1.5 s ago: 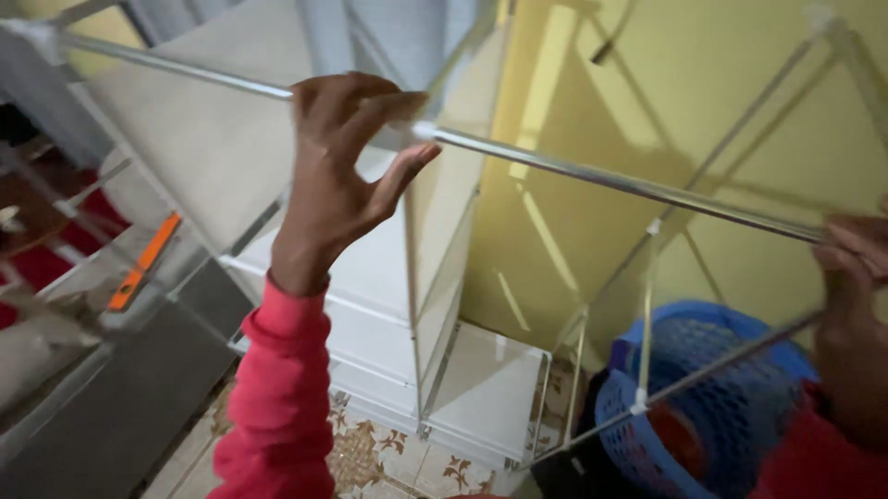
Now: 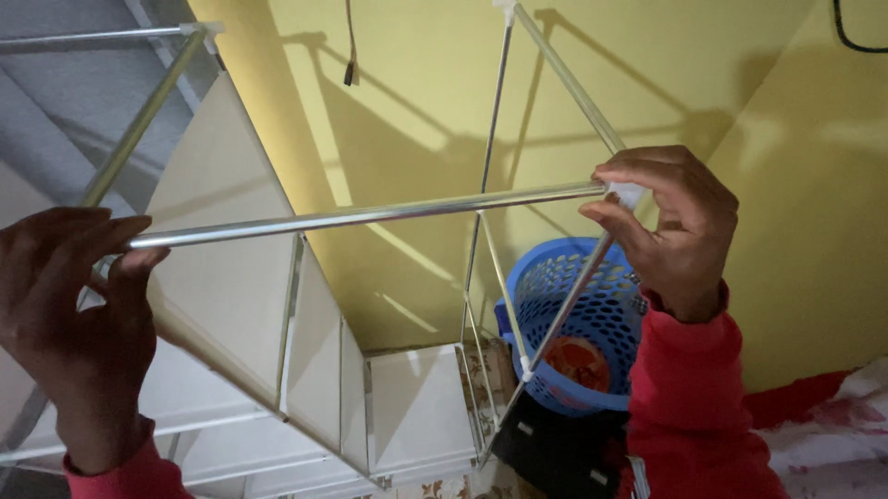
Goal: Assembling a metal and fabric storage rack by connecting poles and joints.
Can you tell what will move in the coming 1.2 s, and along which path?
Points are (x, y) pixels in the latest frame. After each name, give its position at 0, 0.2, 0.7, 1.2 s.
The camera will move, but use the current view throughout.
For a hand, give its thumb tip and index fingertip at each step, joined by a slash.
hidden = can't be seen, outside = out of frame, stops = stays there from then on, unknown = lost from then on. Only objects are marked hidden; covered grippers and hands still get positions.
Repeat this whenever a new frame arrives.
left hand: (159, 256)/(137, 242) (149, 264)/(128, 253) (142, 277)/(120, 268) (154, 270)/(134, 269)

